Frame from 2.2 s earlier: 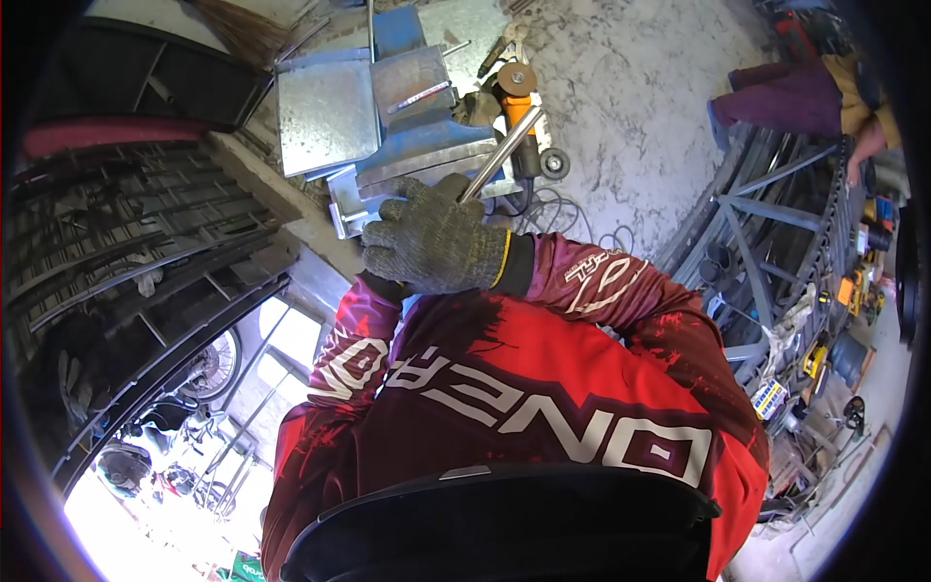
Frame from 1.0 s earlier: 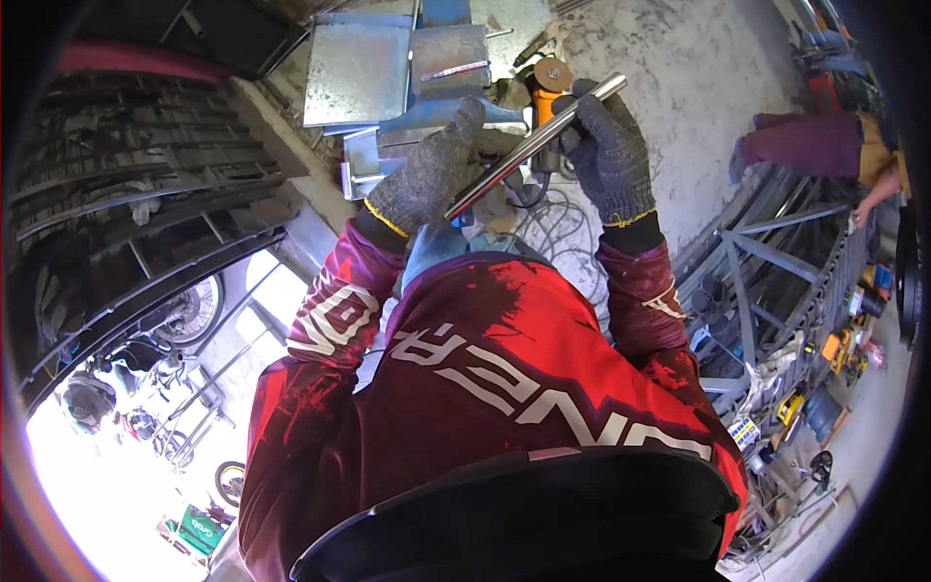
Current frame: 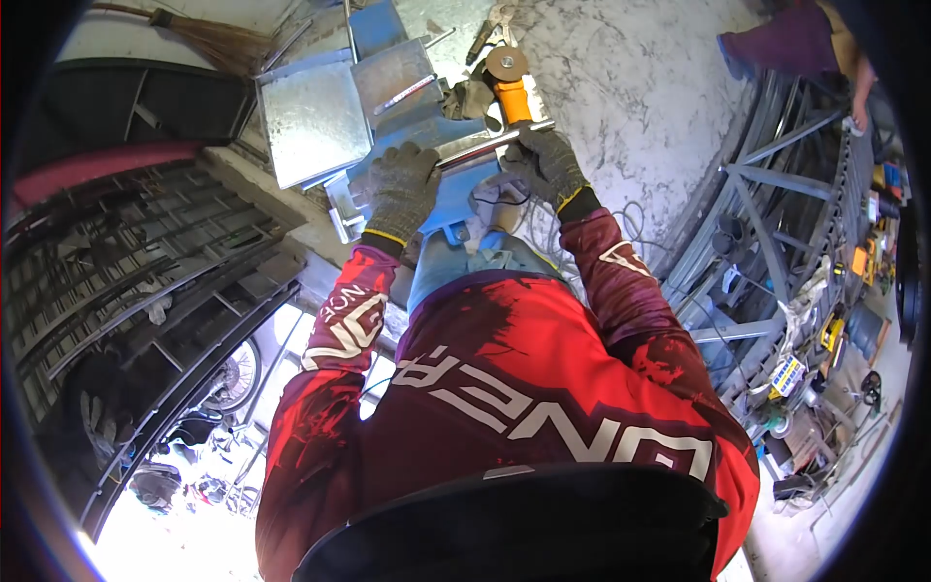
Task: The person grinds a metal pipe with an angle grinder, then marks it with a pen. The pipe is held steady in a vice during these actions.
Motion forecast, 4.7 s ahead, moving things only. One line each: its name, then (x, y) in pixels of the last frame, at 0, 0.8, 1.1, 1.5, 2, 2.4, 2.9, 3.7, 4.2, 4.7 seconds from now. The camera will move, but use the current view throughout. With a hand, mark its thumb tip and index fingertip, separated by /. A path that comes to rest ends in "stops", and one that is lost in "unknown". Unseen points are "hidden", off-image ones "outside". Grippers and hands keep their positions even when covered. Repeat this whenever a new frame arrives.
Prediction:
shiny metal pipe: (483, 148) (464, 158) (465, 159) (462, 161) (458, 159) (458, 159) (458, 159) (459, 158) (500, 147) (507, 143)
orange angle grinder: (514, 103) (514, 103) (511, 99) (527, 127) (624, 204) (686, 336) (638, 284) (639, 249) (589, 230) (564, 215)
left hand: (438, 172)/(434, 160) (415, 197)/(409, 173) (410, 185)/(406, 168) (409, 179)/(403, 167) (518, 247)/(516, 196) (623, 350)/(627, 335) (612, 307)/(602, 253) (459, 197)/(452, 170) (477, 158)/(474, 146) (480, 158)/(481, 142)
right hand: (524, 128)/(520, 129) (524, 137)/(542, 129) (504, 118)/(520, 113) (523, 158)/(534, 156) (604, 218)/(617, 209) (704, 269)/(680, 198) (669, 232)/(658, 188) (632, 215)/(654, 179) (590, 228)/(627, 180) (562, 218)/(590, 162)

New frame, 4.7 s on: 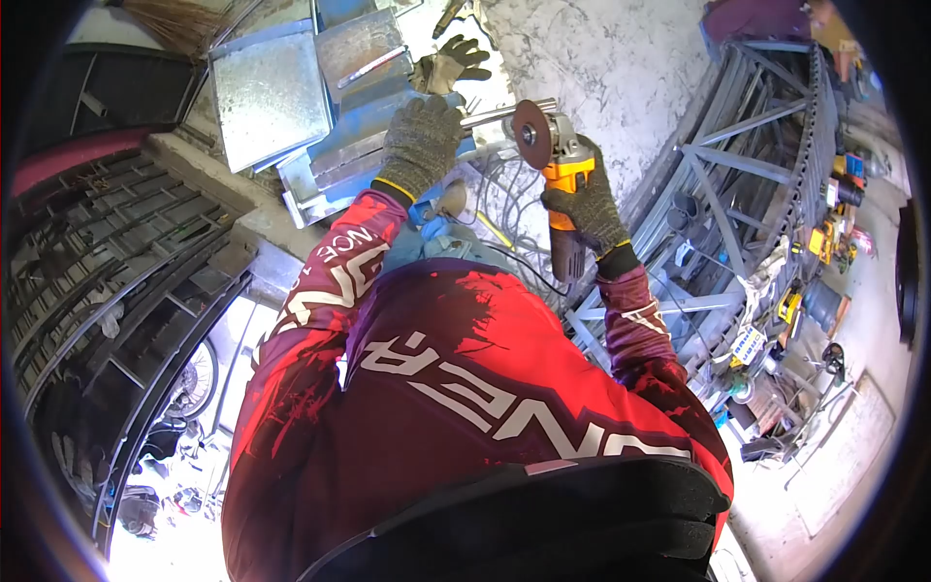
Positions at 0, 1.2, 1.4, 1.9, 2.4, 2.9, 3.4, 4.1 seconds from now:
orange angle grinder: (563, 196) (543, 193) stops
right hand: (544, 197)/(572, 141) (522, 192)/(545, 135) (521, 192)/(545, 134) (519, 192)/(543, 133) stops

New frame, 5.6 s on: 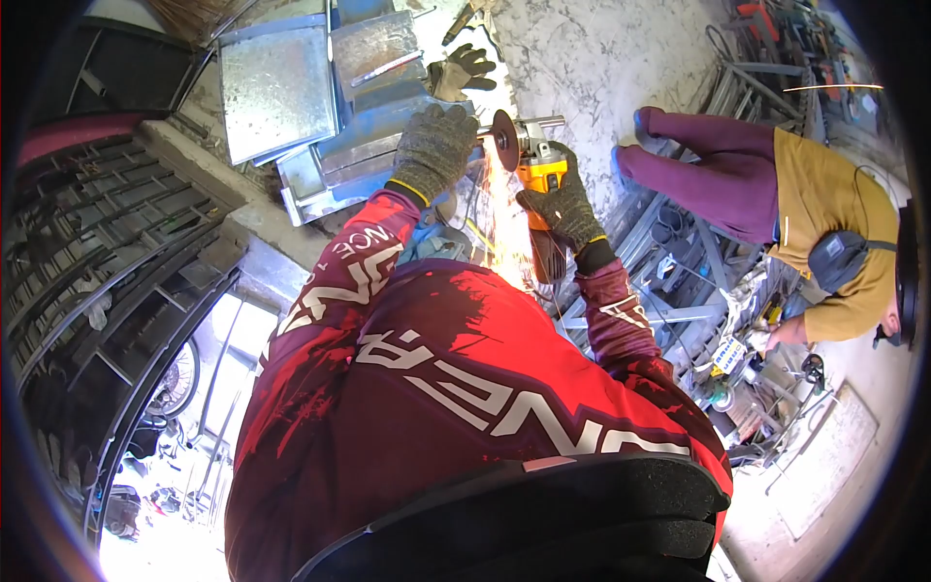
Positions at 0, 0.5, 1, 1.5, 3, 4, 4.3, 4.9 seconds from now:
shiny metal pipe: (486, 131) (486, 131) (484, 130) (485, 130) (484, 131) (472, 135) (501, 127) (522, 149)
orange angle grinder: (541, 201) (541, 201) (540, 203) (541, 204) (541, 202) (554, 215) (569, 220) (566, 223)
left hand: (464, 147)/(466, 129) (465, 150)/(465, 130) (468, 152)/(466, 129) (470, 144)/(464, 132) (470, 145)/(463, 131) (466, 143)/(457, 129) (497, 141)/(487, 133) (512, 164)/(507, 159)
right hand: (518, 198)/(548, 146) (517, 199)/(547, 147) (515, 201)/(547, 150) (515, 204)/(546, 152) (518, 204)/(544, 154) (536, 216)/(561, 172) (556, 217)/(572, 177) (556, 221)/(564, 184)

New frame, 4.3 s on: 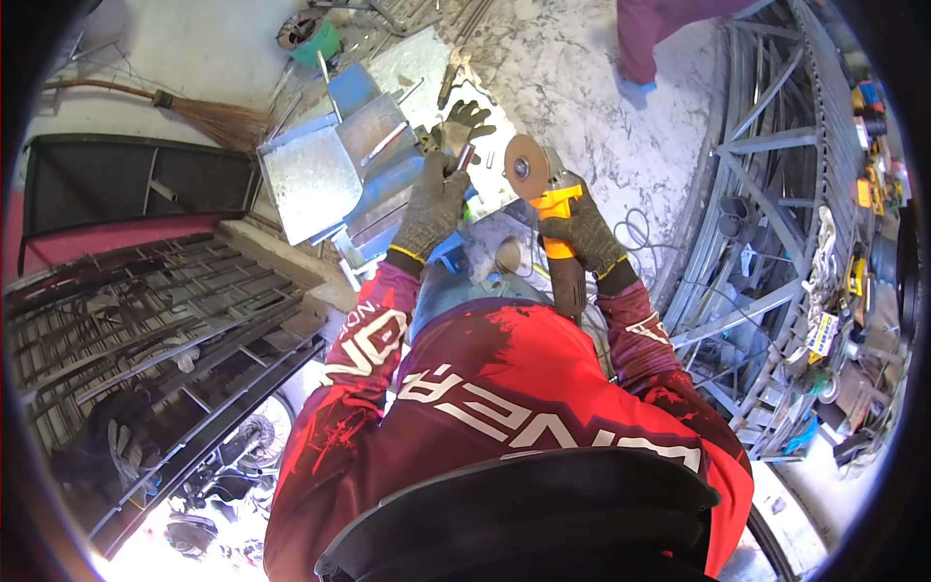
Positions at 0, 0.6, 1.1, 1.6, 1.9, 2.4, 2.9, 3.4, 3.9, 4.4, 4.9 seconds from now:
shiny metal pipe: (463, 162) (481, 173) (486, 188) (492, 179) (489, 184) (486, 186) (492, 184) (493, 182) (485, 179) (487, 181) (499, 176)
left hand: (462, 174)/(454, 171) (474, 189)/(473, 187) (490, 194)/(476, 180) (481, 190)/(475, 183) (485, 192)/(476, 186) (489, 194)/(474, 186) (487, 193)/(480, 188) (486, 197)/(482, 181) (480, 192)/(480, 173) (476, 189)/(483, 169) (495, 190)/(500, 164)
right hand: (541, 226)/(551, 183) (535, 228)/(539, 192) (538, 231)/(548, 194) (538, 231)/(548, 195) (538, 231)/(547, 196) (537, 233)/(545, 198) (538, 230)/(545, 195) (538, 229)/(546, 194) (533, 231)/(544, 194) (527, 232)/(539, 187) (521, 232)/(540, 184)

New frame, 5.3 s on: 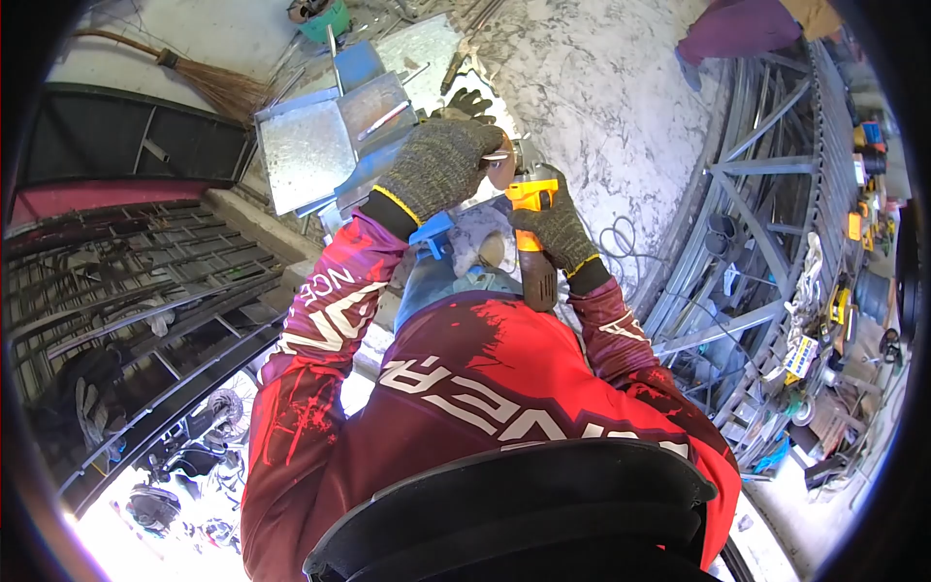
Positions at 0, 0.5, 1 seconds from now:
shiny metal pipe: (490, 157) (437, 124) (427, 149)
left hand: (487, 166)/(496, 146) (438, 128)/(446, 117) (401, 129)/(391, 114)
right hand: (510, 220)/(534, 175) (526, 210)/(541, 172) (533, 210)/(552, 176)

